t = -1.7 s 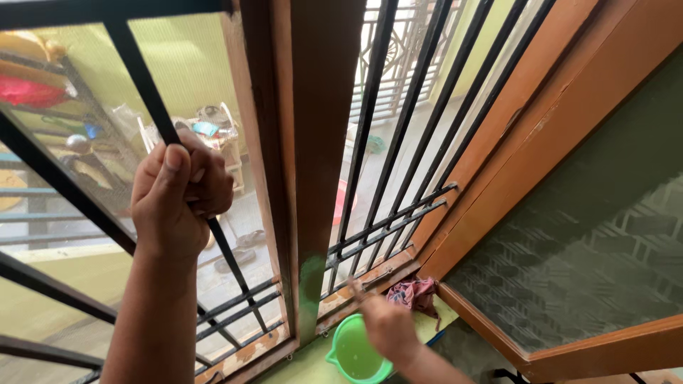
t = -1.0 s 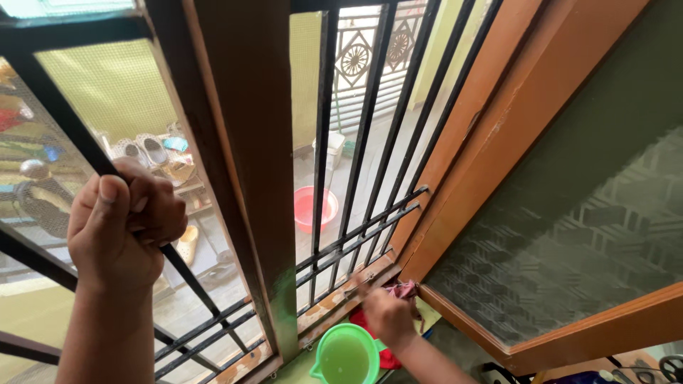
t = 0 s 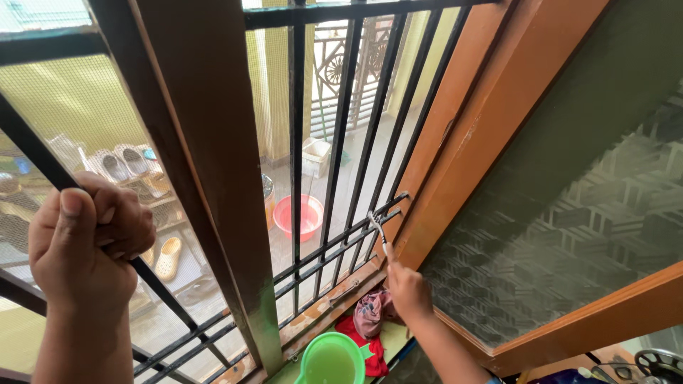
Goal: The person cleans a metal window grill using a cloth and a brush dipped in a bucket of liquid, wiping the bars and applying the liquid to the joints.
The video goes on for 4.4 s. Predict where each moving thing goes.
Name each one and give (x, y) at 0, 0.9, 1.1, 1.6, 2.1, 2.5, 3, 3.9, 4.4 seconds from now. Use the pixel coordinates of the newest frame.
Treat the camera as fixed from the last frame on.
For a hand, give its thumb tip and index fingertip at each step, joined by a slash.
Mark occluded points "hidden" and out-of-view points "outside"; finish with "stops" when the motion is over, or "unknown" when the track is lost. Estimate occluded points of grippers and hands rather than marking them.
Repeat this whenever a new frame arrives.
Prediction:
red and white toothbrush: (385, 242) (410, 233) (411, 219) (283, 309) (295, 297) (395, 222) (408, 219) (391, 232) (366, 253)
left hand: (67, 198)/(109, 224) (67, 211)/(108, 238) (67, 207)/(107, 240) (49, 208)/(94, 226) (62, 200)/(101, 229) (54, 205)/(96, 229) (62, 209)/(104, 230) (67, 195)/(109, 221) (58, 187)/(101, 207)
right hand: (390, 267)/(392, 242) (405, 255)/(412, 236) (409, 240)/(414, 218) (295, 329)/(294, 332) (303, 300)/(307, 297) (382, 238)/(381, 237) (416, 218)/(402, 216) (396, 237)/(378, 234) (373, 260)/(354, 255)

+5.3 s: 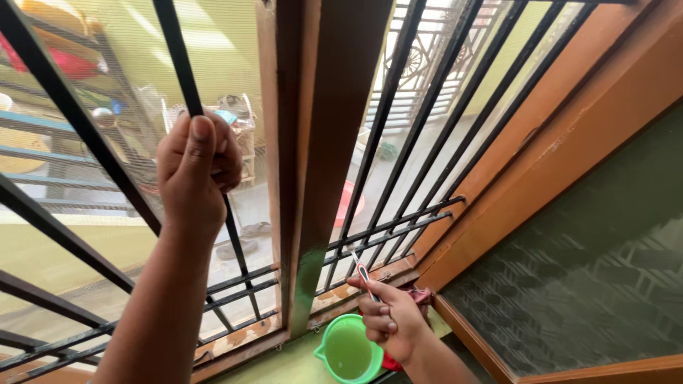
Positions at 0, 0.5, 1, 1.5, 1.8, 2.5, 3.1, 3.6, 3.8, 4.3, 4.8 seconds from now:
red and white toothbrush: (364, 276) (343, 303) (363, 380) hidden hidden hidden hidden hidden hidden hidden hidden
pink patterned cloth: (422, 298) (422, 298) (414, 305) (421, 273) (380, 144) (364, 121) (343, 202) (354, 233) (388, 235) (408, 98) (364, 216)
left hand: (195, 123)/(216, 149) (185, 128)/(205, 160) (202, 149)/(206, 177) (205, 151)/(223, 170) (211, 139)/(231, 160) (190, 118)/(213, 144) (197, 122)/(219, 146) (195, 116)/(220, 138) (194, 109)/(218, 134) (200, 129)/(224, 147) (189, 129)/(215, 148)
right hand: (372, 282)/(353, 283) (354, 323)/(339, 321) (394, 321)/(397, 321) (435, 263)/(438, 254) (388, 110)/(421, 80) (395, 8)/(388, 25) (348, 187)/(353, 183) (353, 240)/(354, 240) (412, 216)/(415, 215) (453, 21)/(441, 21) (371, 200)/(379, 203)

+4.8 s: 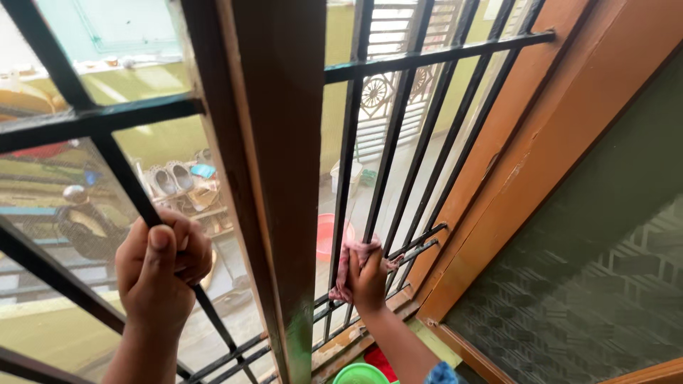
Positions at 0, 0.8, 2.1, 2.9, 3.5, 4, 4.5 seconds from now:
pink patterned cloth: (348, 267) (411, 128) (453, 151) (404, 232) (461, 143) (425, 223) (422, 234)
left hand: (152, 234)/(183, 241) (157, 229)/(183, 236) (162, 237)/(184, 246) (164, 244)/(187, 253) (157, 232)/(183, 243) (155, 237)/(180, 247) (154, 228)/(181, 243)
right hand: (354, 246)/(361, 247) (426, 57)/(434, 56) (485, 94)/(485, 92) (405, 224)/(409, 224) (497, 54)/(506, 52) (436, 196)/(438, 202) (426, 230)/(428, 222)

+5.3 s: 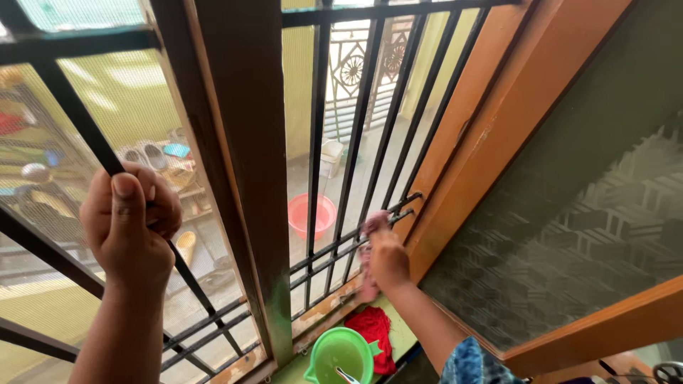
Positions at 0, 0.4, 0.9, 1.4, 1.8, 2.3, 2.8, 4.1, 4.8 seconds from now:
pink patterned cloth: (370, 243) (368, 231) (290, 288) (289, 341) (314, 311) (346, 287) (374, 255) (393, 252) (412, 303)
left hand: (116, 188)/(149, 204) (116, 188)/(151, 203) (115, 189)/(149, 199) (108, 187)/(147, 201) (119, 186)/(150, 198) (110, 186)/(146, 200) (112, 195)/(148, 206) (122, 196)/(155, 209) (136, 217)/(156, 229)
right hand: (375, 244)/(371, 234) (372, 249)/(369, 227) (307, 295)/(303, 264) (293, 289)/(282, 266) (319, 284)/(320, 257) (351, 258)/(348, 233) (377, 243)/(372, 217) (412, 211)/(419, 197) (396, 322)/(398, 316)

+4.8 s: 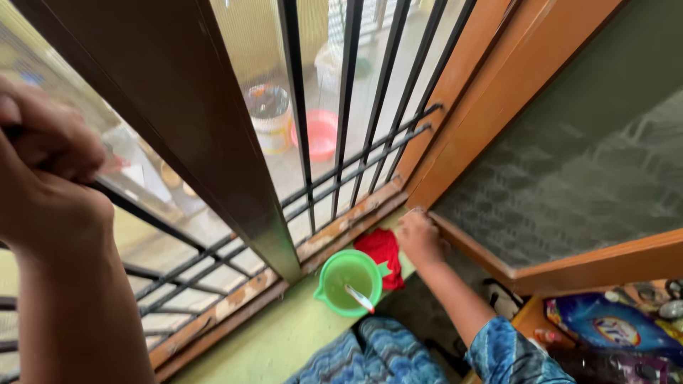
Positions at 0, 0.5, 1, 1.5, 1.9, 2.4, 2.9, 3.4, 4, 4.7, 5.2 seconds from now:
red and white toothbrush: (361, 299) (359, 286) (375, 289) (317, 241) (323, 244) (306, 253) (312, 249) (359, 212) (377, 196) (376, 200) (371, 217)
pink patterned cloth: (416, 214) (394, 277) stops
left hand: (6, 108)/(69, 131) outside/(63, 140) outside/(27, 131) outside/(26, 127) outside/(22, 129) outside/(26, 129) outside/(37, 132) outside/(31, 134) outside/(25, 133) outside/(20, 138) outside/(22, 136)
right hand: (398, 234)/(400, 228) (378, 286)/(382, 283) (397, 283)/(400, 290) (363, 237)/(347, 214) (359, 237)/(354, 229) (345, 227)/(331, 215) (338, 261)/(334, 234) (385, 231)/(379, 203) (394, 219)/(387, 192) (379, 199)/(373, 184) (377, 218)/(372, 200)

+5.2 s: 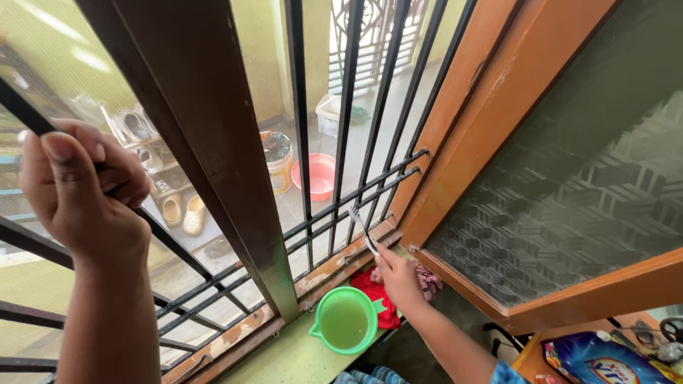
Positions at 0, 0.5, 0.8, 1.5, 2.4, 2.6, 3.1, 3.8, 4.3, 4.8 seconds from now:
red and white toothbrush: (369, 241) (382, 222) (410, 188) (405, 205) (419, 191) (428, 188) (423, 196) (397, 211) (328, 256) (317, 264)
left hand: (51, 153)/(99, 165) (46, 137)/(100, 154) (48, 141)/(100, 155) (47, 143)/(99, 159) (52, 144)/(99, 151) (58, 145)/(105, 158) (61, 143)/(110, 160) (52, 147)/(100, 163) (55, 145)/(105, 169) (58, 153)/(103, 165)
right hand: (378, 252)/(373, 235) (396, 247)/(390, 225) (430, 215)/(413, 193) (414, 210)/(403, 199) (437, 214)/(422, 190) (438, 207)/(426, 187) (424, 211)/(426, 194) (410, 235)/(407, 213) (341, 291)/(336, 260) (322, 284)/(319, 289)

